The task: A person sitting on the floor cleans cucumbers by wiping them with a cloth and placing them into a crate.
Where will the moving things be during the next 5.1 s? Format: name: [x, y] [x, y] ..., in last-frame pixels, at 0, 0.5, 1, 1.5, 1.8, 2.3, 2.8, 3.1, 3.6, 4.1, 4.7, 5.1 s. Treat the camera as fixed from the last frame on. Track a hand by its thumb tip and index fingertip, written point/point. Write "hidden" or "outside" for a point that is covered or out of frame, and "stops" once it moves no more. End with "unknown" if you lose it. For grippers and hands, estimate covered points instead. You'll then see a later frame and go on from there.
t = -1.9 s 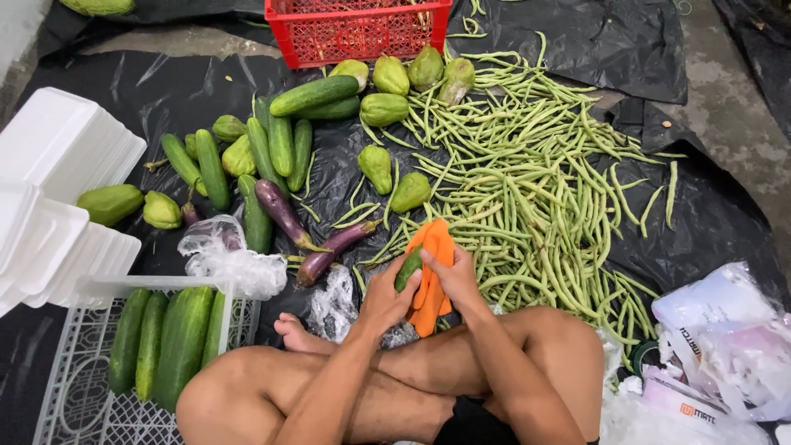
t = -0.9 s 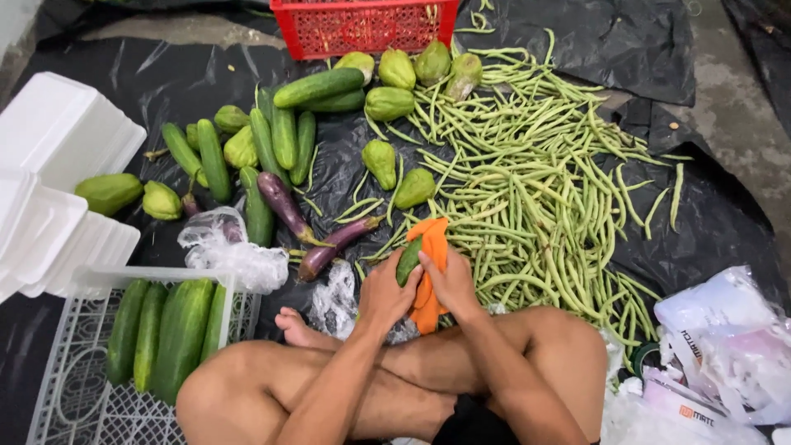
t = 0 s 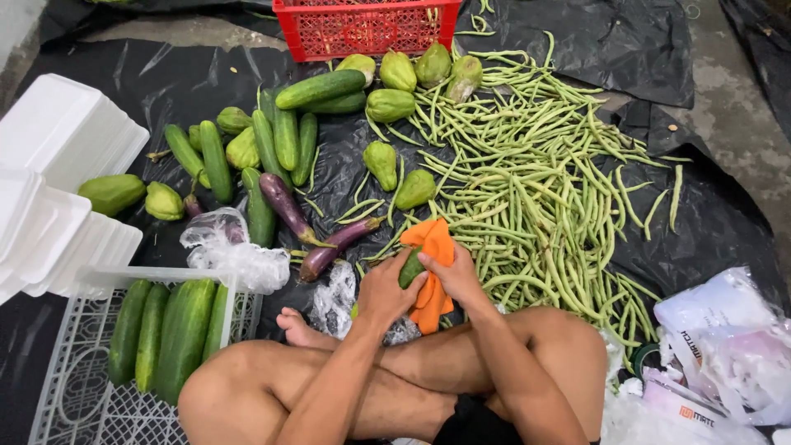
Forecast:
orange cloth: [433, 272] [433, 271] [433, 271] [433, 271] [433, 271] [430, 270] [427, 262] [400, 289] [407, 297] [399, 275] [434, 244] [440, 253]
long green cucumber with a yellowish tip: [410, 269] [410, 270] [410, 270] [409, 271] [410, 270] [406, 267] [404, 295] [354, 251] [360, 253] [377, 236] [410, 287] [420, 284]
left hand: [425, 273]/[409, 251] [426, 275]/[412, 252] [424, 274]/[410, 252] [426, 275]/[411, 251] [425, 273]/[410, 252] [420, 271]/[405, 250] [415, 260]/[406, 252] [341, 236]/[344, 233] [335, 236]/[353, 230] [378, 239]/[375, 233] [423, 268]/[419, 260] [437, 281]/[428, 269]
right hand: [414, 256]/[426, 253] [413, 254]/[427, 249] [414, 252]/[432, 253] [417, 251]/[435, 254] [418, 250]/[437, 251] [415, 254]/[425, 252] [426, 257]/[418, 252] [391, 303]/[396, 284] [401, 279]/[404, 272] [393, 288]/[387, 268] [428, 243]/[435, 242] [446, 235]/[452, 246]

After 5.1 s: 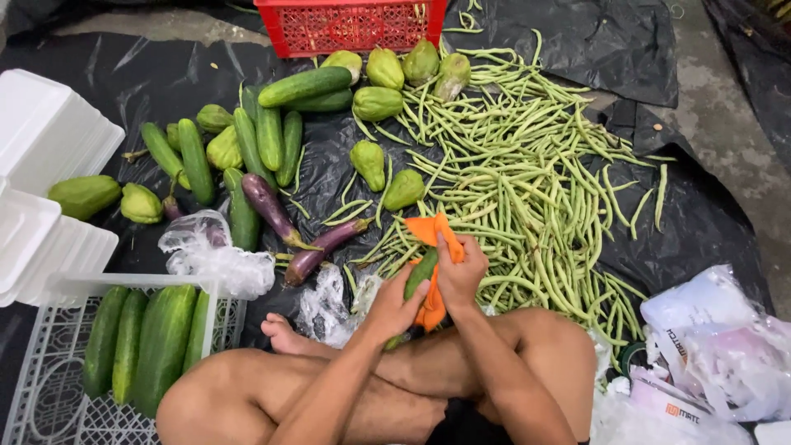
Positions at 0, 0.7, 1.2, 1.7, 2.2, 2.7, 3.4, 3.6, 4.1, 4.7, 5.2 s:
orange cloth: [434, 253] [434, 256] [425, 259] [423, 273] stops
long green cucumber with a yellowish tip: [414, 284] [417, 279] [407, 294] [398, 302] [394, 308] [391, 314] [393, 313] [391, 314] [394, 309] [393, 295] [397, 290]
left hand: [431, 281]/[421, 269] [418, 269]/[419, 269] [413, 253]/[407, 259] [413, 259]/[407, 253] [404, 263]/[403, 261] [401, 259]/[415, 289] [401, 265]/[398, 257] [400, 266]/[396, 259] stops
right hand: [440, 235]/[445, 246] [450, 235]/[446, 253] [434, 240]/[427, 245] [432, 243]/[435, 229] [423, 250]/[431, 242] [424, 252]/[427, 240] [424, 252]/[428, 246] [425, 253]/[429, 246] [425, 255]/[431, 249] [420, 253]/[425, 242] [423, 252]/[431, 250]

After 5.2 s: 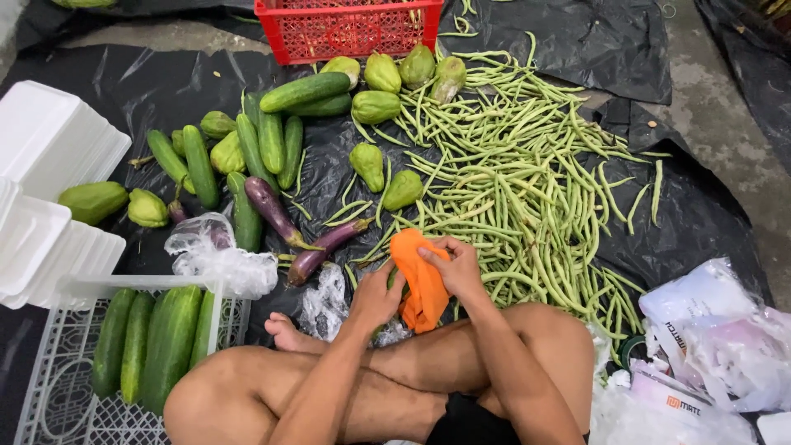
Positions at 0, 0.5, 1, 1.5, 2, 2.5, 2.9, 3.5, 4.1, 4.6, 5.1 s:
orange cloth: [419, 278] [426, 282] [418, 277] [408, 273] [400, 270] [401, 266] [389, 259] [404, 316] [396, 317] [391, 316] [389, 298]
long green cucumber with a yellowish tip: [394, 290] [397, 325] [397, 318] [393, 302] [378, 279] [372, 245] [353, 239] [367, 265] [346, 265] [337, 267] [332, 262]
left hand: [398, 269]/[395, 264] [417, 286]/[421, 290] [410, 278]/[410, 269] [398, 276]/[390, 258] [380, 256]/[371, 235] [386, 251]/[366, 235] [359, 244]/[349, 227] [366, 261]/[375, 250] [359, 249]/[353, 251] [343, 252]/[339, 246] [321, 235]/[328, 246]
right hand: [419, 252]/[427, 250] [441, 238]/[432, 258] [421, 241]/[418, 246] [413, 250]/[414, 237] [411, 260]/[402, 252] [392, 283]/[396, 255] [400, 276]/[391, 260] [398, 319]/[383, 293] [373, 312]/[384, 276] [379, 315]/[369, 299] [382, 282]/[399, 286]

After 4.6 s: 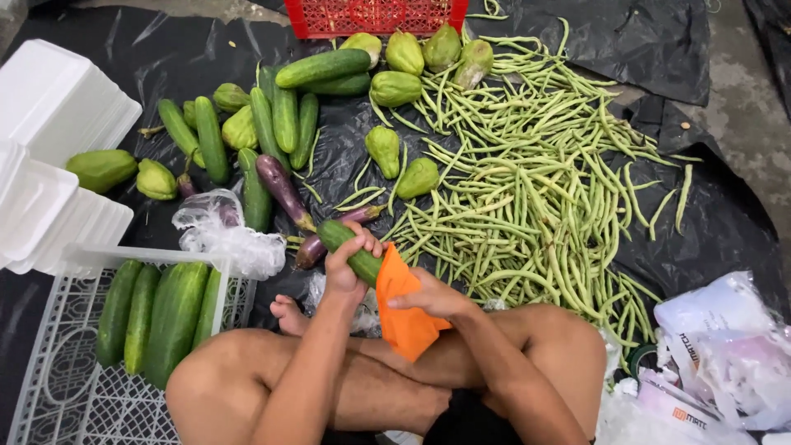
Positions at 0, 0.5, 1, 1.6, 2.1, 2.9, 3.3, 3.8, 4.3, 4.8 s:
orange cloth: [405, 307] [404, 289] [424, 288] [404, 284] [429, 263] [419, 264] stops
long green cucumber with a yellowish tip: [353, 253] [348, 248] [380, 263] [355, 247] [412, 273] hidden hidden hidden hidden hidden
left hand: [361, 239]/[356, 232] [340, 220]/[345, 231] [368, 230]/[380, 238] [326, 221]/[351, 226] [417, 261]/[420, 258] [398, 251]/[408, 263] [404, 256]/[415, 260] [401, 259]/[414, 254] [405, 259]/[417, 257] [401, 254]/[412, 262]
right hand: [393, 305]/[383, 288] [399, 272]/[415, 276] [462, 232]/[422, 233] [407, 267]/[398, 262] [439, 249]/[427, 270] [412, 274]/[417, 262] [412, 278]/[422, 265] [415, 276]/[416, 265] [417, 274]/[422, 271] [413, 278]/[425, 268]

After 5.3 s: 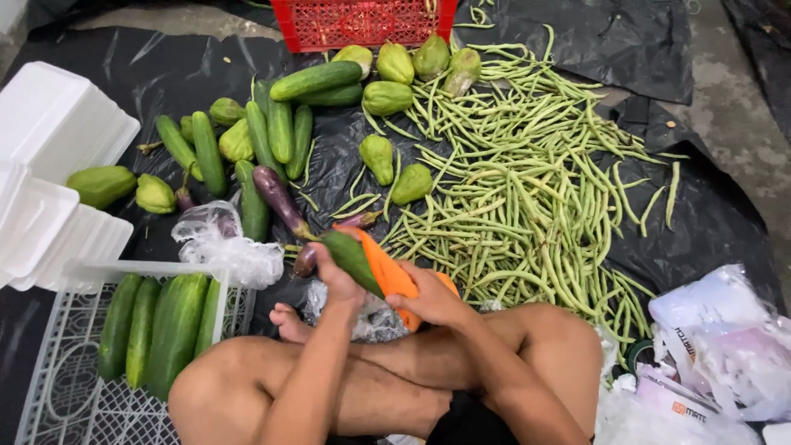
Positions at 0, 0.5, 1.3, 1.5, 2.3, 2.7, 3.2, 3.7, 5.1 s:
orange cloth: [393, 274] [414, 300] [432, 258] [433, 258] [441, 258] [441, 261] [439, 260] [438, 262] [274, 350]
long green cucumber with a yellowish tip: [352, 260] [362, 266] [379, 247] [380, 248] [396, 244] [411, 267] [413, 266] [412, 267] [70, 354]
left hand: [308, 245]/[354, 240] [315, 241]/[357, 238] [358, 235]/[356, 238] [358, 236]/[356, 239] [423, 259]/[404, 229] [423, 267]/[415, 247] [427, 277]/[408, 277] [424, 279]/[403, 280] [110, 327]/[97, 310]
right hand: [385, 302]/[387, 271] [392, 305]/[408, 305] [417, 243]/[437, 248] [415, 244]/[440, 251] [434, 244]/[445, 239] [442, 254]/[428, 246] [423, 258]/[430, 244] [424, 258]/[430, 254] [308, 358]/[303, 319]

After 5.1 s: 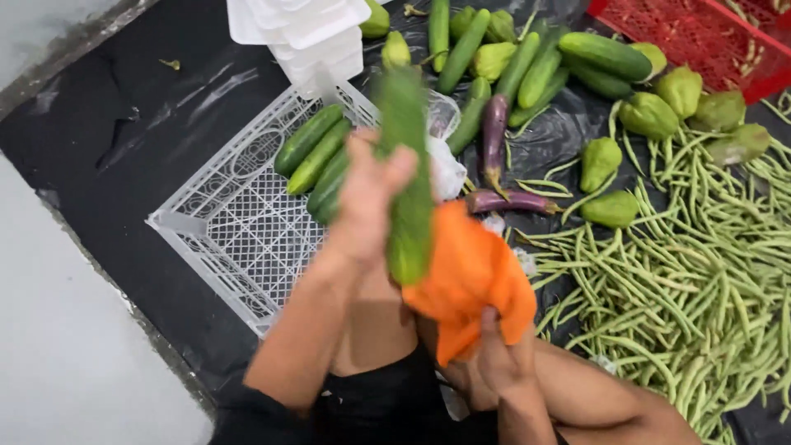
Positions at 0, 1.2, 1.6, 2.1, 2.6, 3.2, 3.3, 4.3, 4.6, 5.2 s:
orange cloth: [471, 279] [608, 309] [606, 298] [607, 289] [620, 285] [599, 275] [617, 296] [644, 314] [631, 311] [622, 312]
long green cucumber with a yellowish tip: [405, 176] [345, 160] stops
green cucumber with a pale end: [541, 72] [541, 72] [541, 72] [558, 77] [553, 106] [575, 239] [583, 261] [588, 300] [585, 303] [578, 302]
left hand: [430, 174]/[416, 150] [549, 271]/[552, 219] [594, 208]/[576, 184] [565, 121]/[550, 92] [572, 122]/[545, 111] [636, 222]/[605, 211] [639, 240]/[622, 232] [636, 320]/[612, 292] [629, 329]/[610, 304] [619, 324]/[598, 300]
right hand: [505, 312]/[510, 275] [653, 319]/[665, 304] [596, 292]/[593, 300] [585, 286]/[589, 296] [603, 273]/[606, 299] [608, 290]/[605, 265] [597, 305]/[586, 283] [679, 339]/[629, 305] [643, 307]/[637, 301] [630, 300]/[629, 309]

